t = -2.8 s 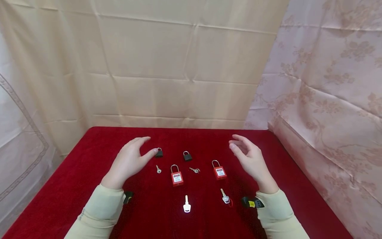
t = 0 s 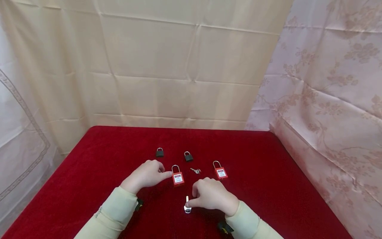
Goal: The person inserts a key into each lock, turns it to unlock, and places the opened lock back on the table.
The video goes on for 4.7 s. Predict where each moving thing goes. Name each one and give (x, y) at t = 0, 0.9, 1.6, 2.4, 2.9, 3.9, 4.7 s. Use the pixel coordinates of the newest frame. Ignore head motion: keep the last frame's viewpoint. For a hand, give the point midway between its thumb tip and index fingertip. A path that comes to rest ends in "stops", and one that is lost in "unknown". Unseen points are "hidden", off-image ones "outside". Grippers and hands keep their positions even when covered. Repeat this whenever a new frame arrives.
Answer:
large silver key: (187, 206) (187, 205) (187, 204) (185, 205) (187, 195) (199, 163) (202, 160)
left hand: (170, 175) (169, 178) (169, 178) (169, 178) (169, 173) (166, 161) (165, 161)
right hand: (192, 203) (190, 209) (191, 209) (190, 211) (192, 201) (202, 168) (204, 166)

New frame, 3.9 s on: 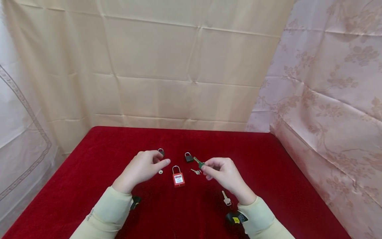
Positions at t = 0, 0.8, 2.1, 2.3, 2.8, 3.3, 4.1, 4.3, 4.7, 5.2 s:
large silver key: (200, 163) (203, 161) (206, 157) stops
left hand: (167, 161) (166, 161) (176, 172) (178, 173) (179, 176) (181, 177) (183, 176) stops
right hand: (203, 169) (204, 166) (208, 163) stops

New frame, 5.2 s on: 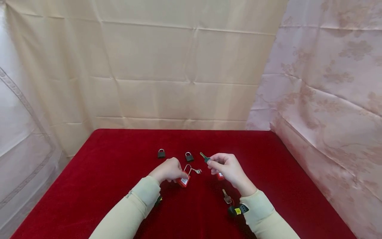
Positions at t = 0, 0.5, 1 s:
red padlock with white label: (184, 179) (185, 170) (185, 155)
left hand: (184, 178) (185, 168) (185, 153)

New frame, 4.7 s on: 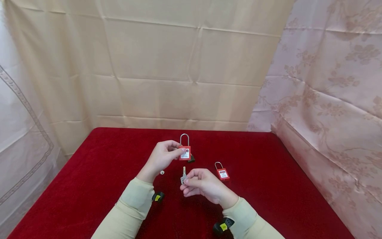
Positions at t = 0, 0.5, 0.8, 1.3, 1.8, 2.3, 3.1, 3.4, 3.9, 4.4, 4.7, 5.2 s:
large silver key: (184, 177) (184, 176) (185, 174) (186, 173) (187, 172) (188, 172) (188, 170) (189, 170) (189, 169) (191, 169) (192, 168) (193, 166)
red padlock with white label: (185, 153) (185, 153) (186, 153) (187, 155) (188, 155) (188, 155) (189, 155) (189, 155) (189, 155) (191, 158) (191, 156) (192, 155)
left hand: (185, 149) (185, 150) (186, 150) (187, 151) (188, 152) (188, 153) (188, 152) (188, 152) (189, 153) (191, 157) (191, 156) (192, 154)

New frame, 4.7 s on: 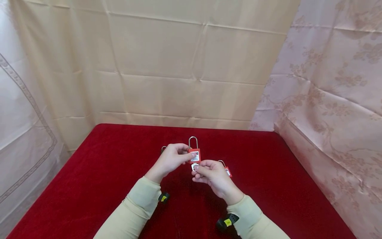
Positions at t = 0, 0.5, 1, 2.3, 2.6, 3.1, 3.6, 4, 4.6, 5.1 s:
left hand: (195, 154) (195, 152) (195, 151) (193, 146) stops
right hand: (195, 168) (196, 166) (198, 164) stops

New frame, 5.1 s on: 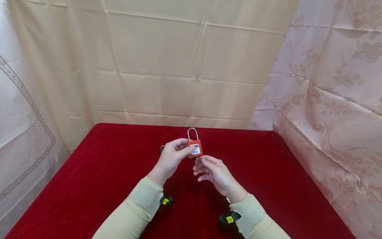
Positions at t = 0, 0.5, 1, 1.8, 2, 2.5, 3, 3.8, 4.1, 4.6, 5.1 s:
large silver key: (198, 160) (195, 160) (196, 161) (198, 170) (199, 173) (199, 175) (199, 175) stops
red padlock with white label: (195, 148) (193, 148) (195, 150) (199, 158) (200, 161) (201, 164) (201, 164) (203, 165) stops
left hand: (195, 146) (193, 145) (194, 148) (199, 156) (200, 158) (201, 160) (202, 161) stops
right hand: (198, 161) (202, 158) (209, 150) (208, 143) (207, 145) (206, 149) (206, 149) (208, 149) (211, 147) stops

